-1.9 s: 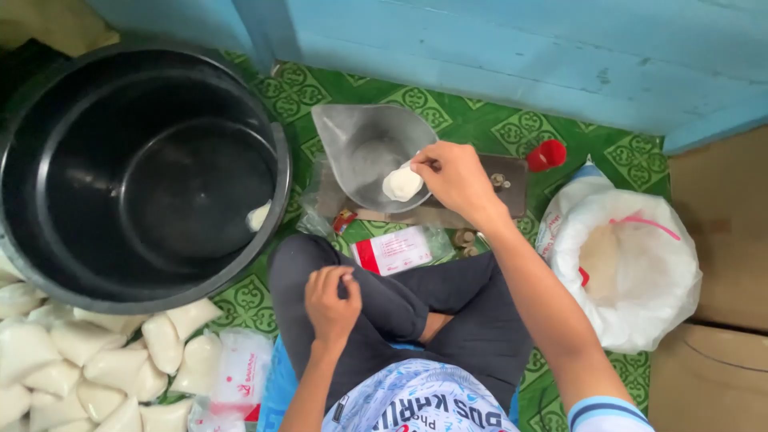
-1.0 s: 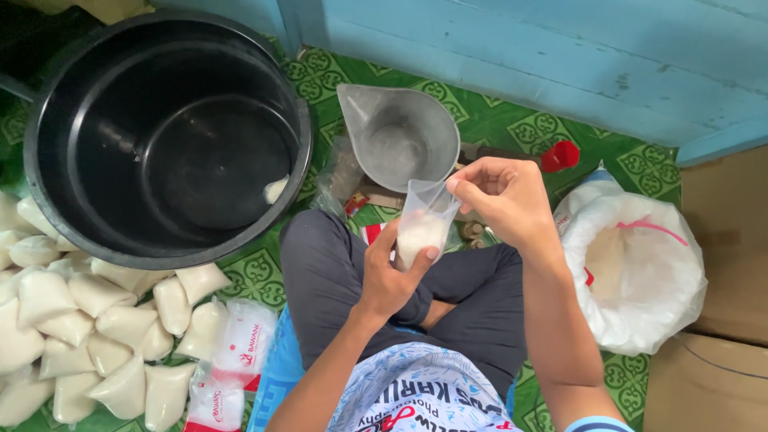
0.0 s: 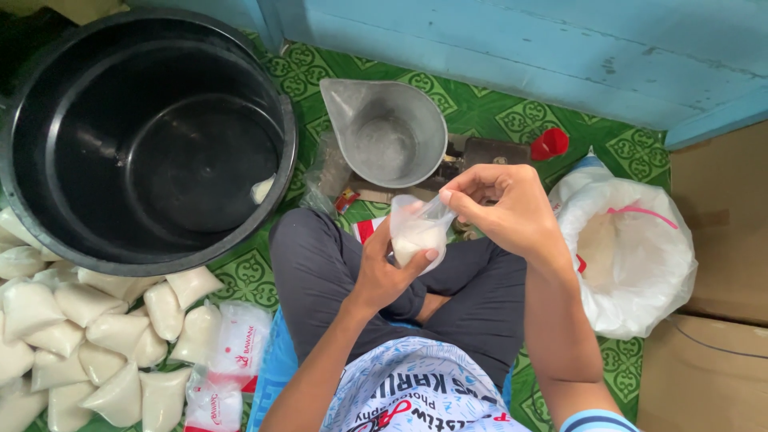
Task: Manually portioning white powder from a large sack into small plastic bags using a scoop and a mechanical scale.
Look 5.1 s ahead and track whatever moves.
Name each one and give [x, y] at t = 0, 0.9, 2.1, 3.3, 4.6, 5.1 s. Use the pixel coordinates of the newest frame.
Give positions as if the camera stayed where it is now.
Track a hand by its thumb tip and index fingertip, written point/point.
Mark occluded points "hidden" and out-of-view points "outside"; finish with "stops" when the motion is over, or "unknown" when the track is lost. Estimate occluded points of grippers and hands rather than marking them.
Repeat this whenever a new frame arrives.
small clear plastic bag of white powder: [418, 235] [426, 228] [417, 152] [421, 152] [410, 146] [410, 146]
red plastic scoop cup: [581, 264] [581, 264] [581, 264] [581, 264] [568, 260] [609, 265]
left hand: [438, 255]/[418, 216] [451, 253]/[417, 195] [400, 145]/[403, 144] [413, 156]/[407, 139] [425, 300]/[416, 289] [430, 302]/[421, 291]
right hand: [451, 201]/[447, 199] [453, 197]/[448, 193] [436, 136]/[433, 132] [448, 131]/[455, 130] [561, 253]/[587, 268] [611, 268]/[631, 272]

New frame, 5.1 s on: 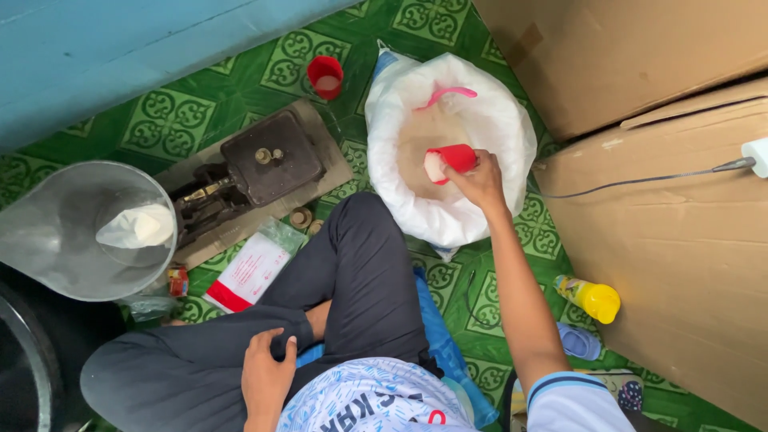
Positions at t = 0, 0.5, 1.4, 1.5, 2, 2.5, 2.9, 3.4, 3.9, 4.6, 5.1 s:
red plastic scoop cup: [450, 162] [453, 159] [456, 148] [455, 146] [333, 154] [42, 229] outside outside outside outside outside
left hand: [292, 345]/[281, 337] [297, 344]/[284, 335] [285, 314]/[271, 312] [286, 313]/[270, 312] [285, 310]/[275, 314] [277, 317]/[268, 318] stops
right hand: [447, 170]/[470, 157] [455, 174]/[468, 154] [463, 164]/[471, 141] [462, 163]/[471, 137] [352, 168]/[362, 131] [114, 242]/[80, 175] [77, 255]/[7, 201] [83, 252]/[15, 197] [82, 257]/[18, 203] [84, 252]/[30, 195] [91, 261]/[12, 212]

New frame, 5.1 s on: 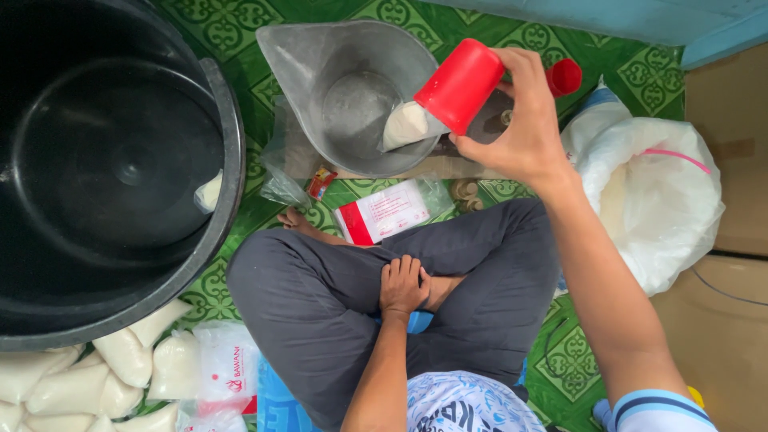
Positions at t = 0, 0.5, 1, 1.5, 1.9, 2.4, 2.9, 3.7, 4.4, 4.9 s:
red plastic scoop cup: [460, 86] [460, 82] [473, 80] [456, 85] [459, 84] [575, 121] [653, 218] [599, 213] [659, 228] [697, 198]
left hand: [419, 268]/[414, 266] [420, 269]/[414, 266] [420, 268]/[413, 266] [419, 268]/[413, 267] [419, 268]/[413, 267] [423, 269]/[416, 273] [425, 270]/[417, 270] [420, 273]/[414, 274] [423, 272]/[416, 274] [360, 356]/[367, 350]
right hand: [458, 134]/[487, 54] [455, 130]/[489, 51] [468, 128]/[507, 50] [456, 130]/[487, 52] [454, 130]/[488, 51] [572, 154]/[599, 105] [648, 228]/[653, 229] [586, 213]/[612, 224] [671, 236]/[665, 238] [719, 210]/[713, 206]

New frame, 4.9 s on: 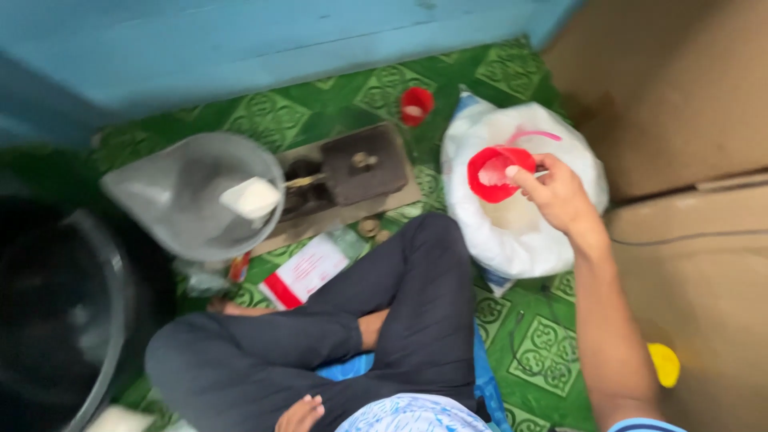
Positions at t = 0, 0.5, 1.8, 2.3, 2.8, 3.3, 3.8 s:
red plastic scoop cup: [500, 172] [289, 168] [208, 173] [194, 183] [190, 185] [208, 172] [194, 182]
left hand: [319, 414]/[322, 406] outside outside outside outside outside outside
right hand: [515, 176]/[521, 172] [295, 182]/[318, 148] [224, 205]/[213, 146] [216, 215]/[192, 154] [215, 217]/[188, 156] [224, 206]/[219, 143] [221, 215]/[193, 155]

